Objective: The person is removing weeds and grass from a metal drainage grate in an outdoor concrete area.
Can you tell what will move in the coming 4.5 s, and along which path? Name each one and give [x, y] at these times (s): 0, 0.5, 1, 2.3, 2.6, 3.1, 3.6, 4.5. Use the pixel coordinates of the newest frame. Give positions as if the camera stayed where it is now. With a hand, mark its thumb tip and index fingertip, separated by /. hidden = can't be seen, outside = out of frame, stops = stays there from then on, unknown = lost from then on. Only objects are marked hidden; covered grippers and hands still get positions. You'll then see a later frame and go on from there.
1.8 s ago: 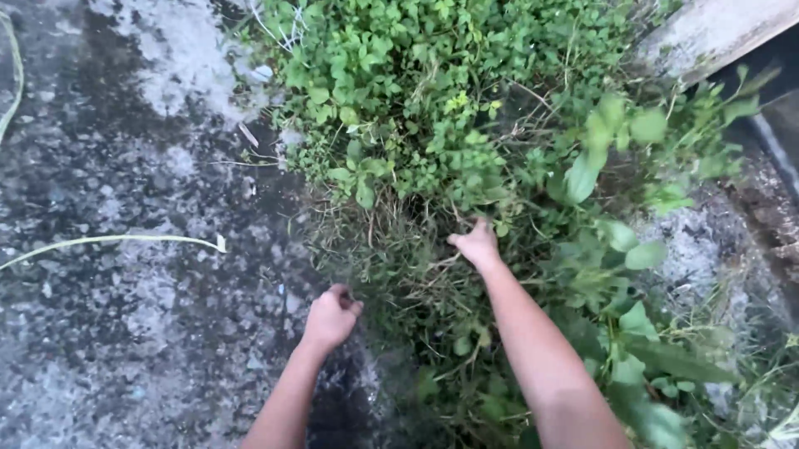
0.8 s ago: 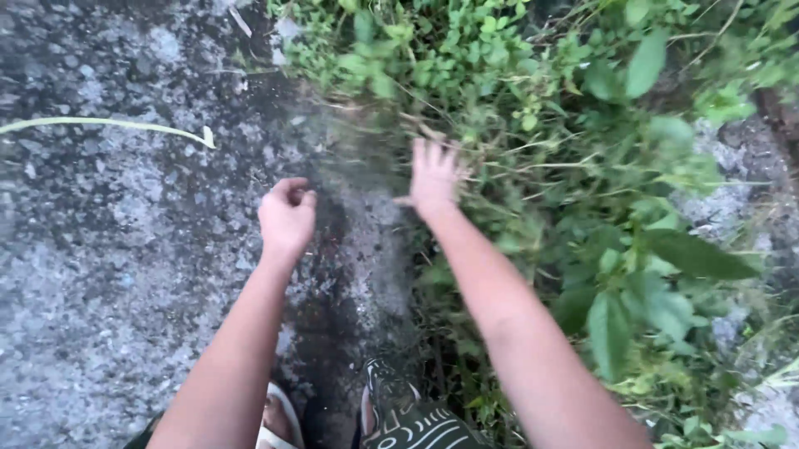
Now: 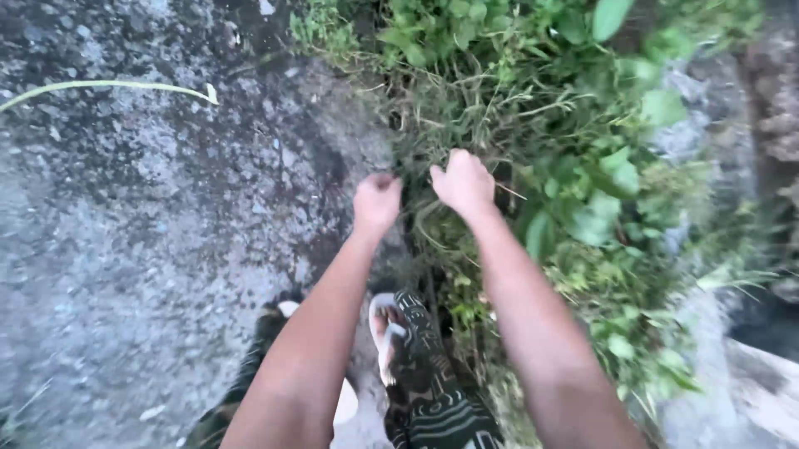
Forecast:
clump of thin wiry weeds: [464, 131] [473, 160] [415, 247] hidden hidden hidden hidden hidden
small green weed tuft: hidden hidden hidden [424, 289] [424, 289] [440, 260] [547, 264] [604, 410]
left hand: [396, 180]/[390, 179] [357, 240]/[355, 237] [371, 260]/[370, 252] [371, 298]/[360, 287] [369, 305]/[363, 292] [393, 287]/[387, 279] [389, 290]/[387, 280] [291, 340]/[285, 325]
right hand: [431, 175]/[450, 174] [491, 194]/[511, 184] [409, 317]/[428, 309] [398, 307]/[396, 274] [404, 294]/[403, 225] [439, 254]/[441, 242] [532, 222]/[535, 221] [624, 313]/[677, 274]

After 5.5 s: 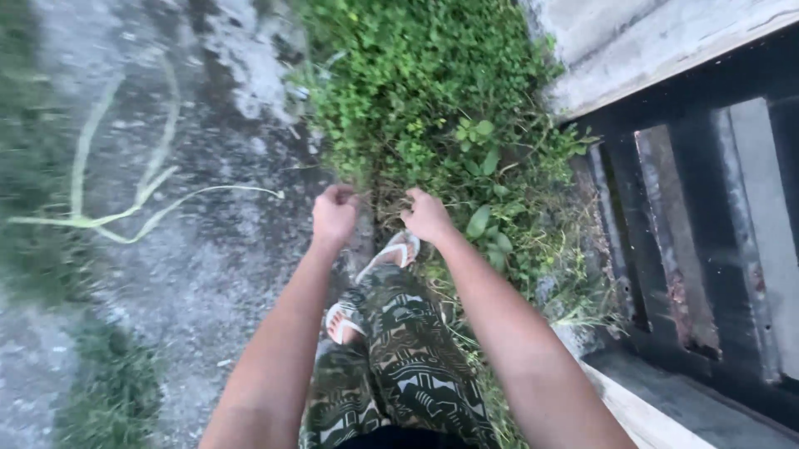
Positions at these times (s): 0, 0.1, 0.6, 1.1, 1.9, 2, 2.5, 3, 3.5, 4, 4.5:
large bundle of leafy weeds: [412, 150] [412, 150] [412, 150] [365, 151] [450, 180] [453, 187] [449, 208] [433, 283] [396, 317] [376, 301] [398, 329]
left hand: [356, 200]/[350, 191] [346, 206]/[347, 207] [359, 219]/[368, 211] [382, 188]/[375, 192] [425, 194]/[426, 209] [428, 201]/[428, 215] [428, 223]/[429, 228] [420, 257]/[422, 268] [440, 237]/[433, 245] [296, 210]/[302, 206] [347, 268]/[331, 283]
right hand: [403, 214]/[409, 191] [405, 221]/[409, 207] [384, 202]/[393, 183] [376, 205]/[384, 204] [422, 208]/[425, 212] [425, 212]/[423, 217] [429, 227]/[422, 238] [421, 273]/[421, 270] [442, 262]/[445, 268] [406, 256]/[422, 251] [402, 307]/[415, 312]

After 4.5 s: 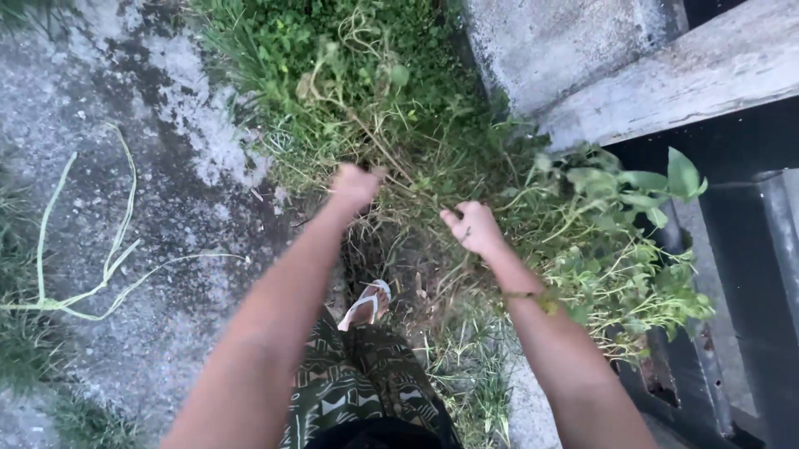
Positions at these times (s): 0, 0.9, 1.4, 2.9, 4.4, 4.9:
large bundle of leafy weeds: [456, 210] [448, 83] [401, 36] outside [349, 55] [349, 55]
left hand: [383, 170]/[366, 186] [434, 16]/[411, 9] [387, 17]/[377, 9] outside [449, 307]/[449, 288] [448, 305]/[464, 285]
right hand: [441, 213]/[454, 219] [445, 72]/[460, 69] [407, 61]/[424, 47] outside [438, 399]/[433, 399] [427, 334]/[418, 341]

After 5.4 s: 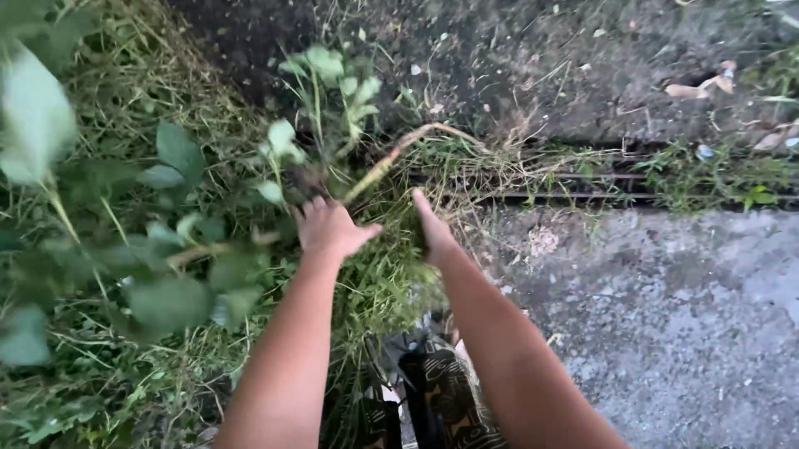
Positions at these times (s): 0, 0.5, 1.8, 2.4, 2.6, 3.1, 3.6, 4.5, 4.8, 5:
broad-leaved plant with thick stalk: [312, 218] [342, 260] hidden outside stops
tangled mat of grass and vines: [162, 118] [162, 118] [162, 118] [162, 118] [162, 118] [162, 118] [162, 118] [243, 147] [198, 183] [156, 211]
left hand: [383, 229]/[328, 205] [369, 243]/[365, 242] unknown
right hand: [419, 195]/[412, 221] [403, 217]/[406, 218] unknown

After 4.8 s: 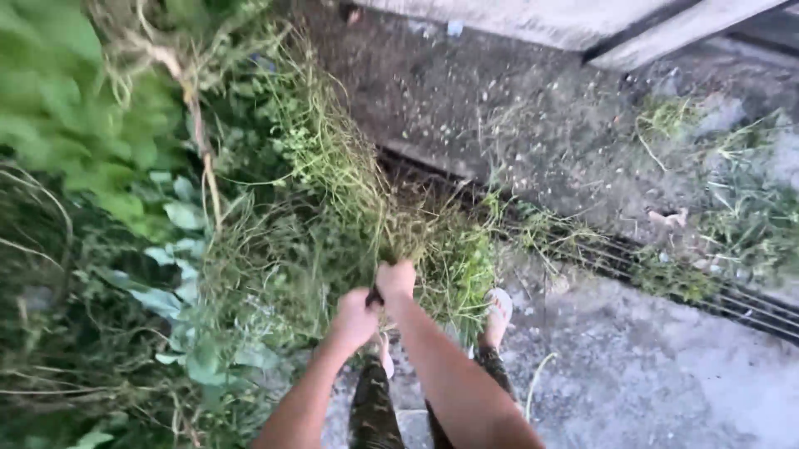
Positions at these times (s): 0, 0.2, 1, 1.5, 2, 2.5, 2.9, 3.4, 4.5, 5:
tangled mat of grass and vines: [375, 224] [361, 235] [399, 224] stops
long-stemmed grass tuft: hidden hidden [552, 249] [552, 249] [552, 249] [552, 249] [552, 249] [552, 249] [585, 162] hidden
left hand: [375, 303]/[373, 305] [361, 317]/[364, 318] [324, 252]/[324, 247] [496, 261]/[494, 254] [473, 271]/[470, 261] [534, 292]/[521, 282] [555, 301]/[520, 284] [533, 258]/[517, 237] [516, 211]/[504, 196] [474, 232]/[467, 229]
right hand: [386, 265]/[394, 263] [373, 264]/[377, 266] [502, 282]/[501, 285] [577, 292]/[573, 294] [594, 305]/[588, 301] [639, 299]/[633, 296] [616, 273]/[610, 267] [563, 252]/[558, 228] [575, 148]/[572, 155] [516, 223]/[503, 193]

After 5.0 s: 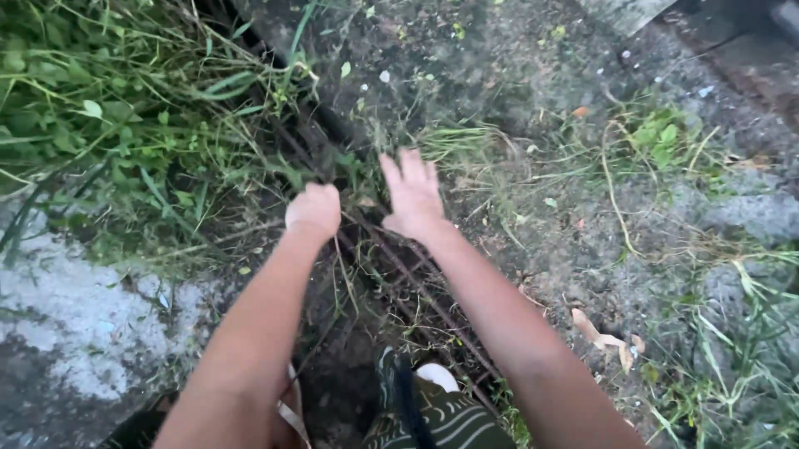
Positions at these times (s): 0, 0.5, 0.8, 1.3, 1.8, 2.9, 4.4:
handful of grass blades and stems: [343, 181] [344, 180] [340, 171] [332, 185] [345, 183] [515, 142] [515, 142]
left hand: [329, 204]/[325, 195] [318, 208]/[307, 163] [324, 229]/[311, 180] [321, 229]/[294, 184] [335, 206]/[320, 180] [331, 229]/[326, 212] [353, 200]/[351, 202]
right hand: [391, 219]/[389, 152] [353, 187]/[353, 193] [340, 221]/[332, 184] [329, 194]/[333, 186] [370, 192]/[374, 203] [365, 239]/[346, 215] [429, 261]/[427, 259]

